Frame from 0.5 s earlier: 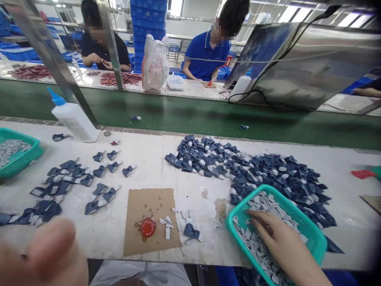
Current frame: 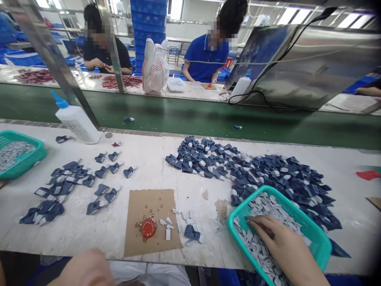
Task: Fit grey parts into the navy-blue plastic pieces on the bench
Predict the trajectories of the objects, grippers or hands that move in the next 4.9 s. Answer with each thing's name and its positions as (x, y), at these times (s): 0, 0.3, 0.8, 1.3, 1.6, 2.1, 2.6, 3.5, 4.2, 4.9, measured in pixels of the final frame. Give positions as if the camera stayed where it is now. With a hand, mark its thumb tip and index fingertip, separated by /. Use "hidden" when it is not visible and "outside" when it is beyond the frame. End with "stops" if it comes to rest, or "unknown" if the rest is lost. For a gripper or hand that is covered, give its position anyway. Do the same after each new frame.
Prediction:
navy plastic piece with grey tip: (129, 120) (129, 120) (128, 115) (130, 119) (144, 159) (116, 218) (124, 228) (150, 230) (156, 222) (156, 171)
small grey plastic part: hidden hidden hidden (250, 220) (253, 215) (153, 223) (147, 226) (142, 233) (142, 226) hidden
right hand: (251, 221)/(246, 222) (253, 222)/(246, 219) (255, 221)/(249, 220) (252, 221)/(248, 223) (251, 219)/(253, 218) (158, 223)/(155, 228) (151, 225)/(149, 233) (143, 232)/(141, 237) (147, 249)/(139, 223) (170, 201)/(171, 175)

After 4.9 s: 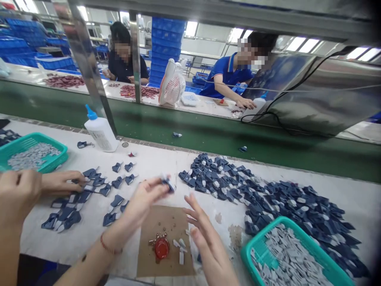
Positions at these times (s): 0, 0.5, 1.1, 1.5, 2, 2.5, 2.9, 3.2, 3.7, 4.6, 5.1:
navy plastic piece with grey tip: (167, 185) (149, 155) (133, 128) (133, 128) (133, 128) (133, 128) (133, 128) hidden hidden hidden hidden
navy plastic piece with grey tip: (177, 135) (177, 135) (175, 148) (174, 159) (161, 256) (142, 267) (140, 263) (129, 257) (131, 251) (160, 252) (162, 257)
small grey plastic part: hidden hidden hidden (280, 249) (178, 249) (157, 264) (156, 261) (160, 247) (160, 247) (164, 255) (160, 264)
right hand: (192, 228)/(192, 199) (315, 284)/(303, 279) (281, 255)/(279, 258) (281, 252)/(277, 243) (181, 255)/(181, 256) (163, 273)/(155, 263) (164, 267)/(158, 259) (165, 249)/(160, 250) (164, 246)/(161, 258) (162, 258)/(165, 255) (160, 265)/(158, 268)

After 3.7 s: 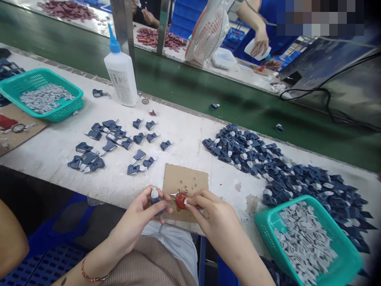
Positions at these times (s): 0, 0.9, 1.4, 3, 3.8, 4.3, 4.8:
navy plastic piece with grey tip: (157, 201) (189, 206) (190, 210) (174, 90) (149, 87) stops
navy plastic piece with grey tip: (279, 127) (279, 127) (279, 127) (279, 127) (279, 127) (305, 87) (296, 113)
small grey plastic part: (186, 202) (205, 208) (199, 215) hidden hidden hidden hidden
left hand: (169, 196)/(163, 198) (194, 204)/(187, 197) (196, 215)/(196, 205) (194, 93)/(190, 89) unknown
right hand: (190, 202)/(187, 211) (206, 210)/(204, 208) (199, 216)/(196, 218) (320, 234)/(304, 228) (294, 216)/(286, 219) (295, 219)/(283, 214) (299, 216)/(289, 215)

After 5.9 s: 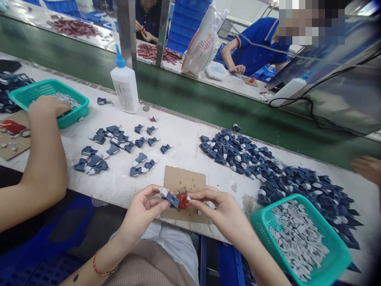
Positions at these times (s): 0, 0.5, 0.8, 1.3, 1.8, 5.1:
navy plastic piece with grey tip: (170, 198) (194, 203) (196, 206) (208, 211) (227, 200) hidden
small grey plastic part: (189, 199) (200, 207) (200, 209) (210, 208) (220, 207) hidden
left hand: (173, 200)/(168, 193) (198, 208)/(190, 201) (200, 211)/(192, 203) (209, 215)/(203, 208) (224, 206)/(213, 199) (186, 232)/(182, 228)
right hand: (190, 199)/(186, 201) (200, 208)/(197, 206) (202, 210)/(199, 211) (212, 200)/(204, 205) (223, 191)/(206, 193) (192, 223)/(186, 221)

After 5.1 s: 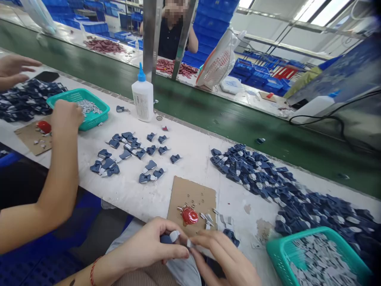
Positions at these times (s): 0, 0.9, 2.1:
navy plastic piece with grey tip: (170, 238) (169, 216) (194, 218)
small grey plastic part: (189, 244) (193, 215) (201, 222)
left hand: (191, 251)/(188, 246) (172, 206)/(176, 204) (200, 222)/(191, 214)
right hand: (198, 242)/(193, 239) (199, 216)/(197, 224) (202, 221)/(200, 223)

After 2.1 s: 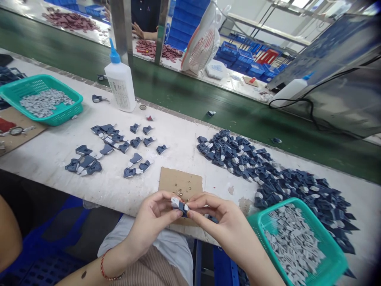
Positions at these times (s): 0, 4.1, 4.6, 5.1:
navy plastic piece with grey tip: hidden hidden (210, 121) (211, 145)
left hand: (185, 209)/(178, 203) (226, 117)/(226, 112) (217, 124)/(215, 122) (216, 147)/(216, 146)

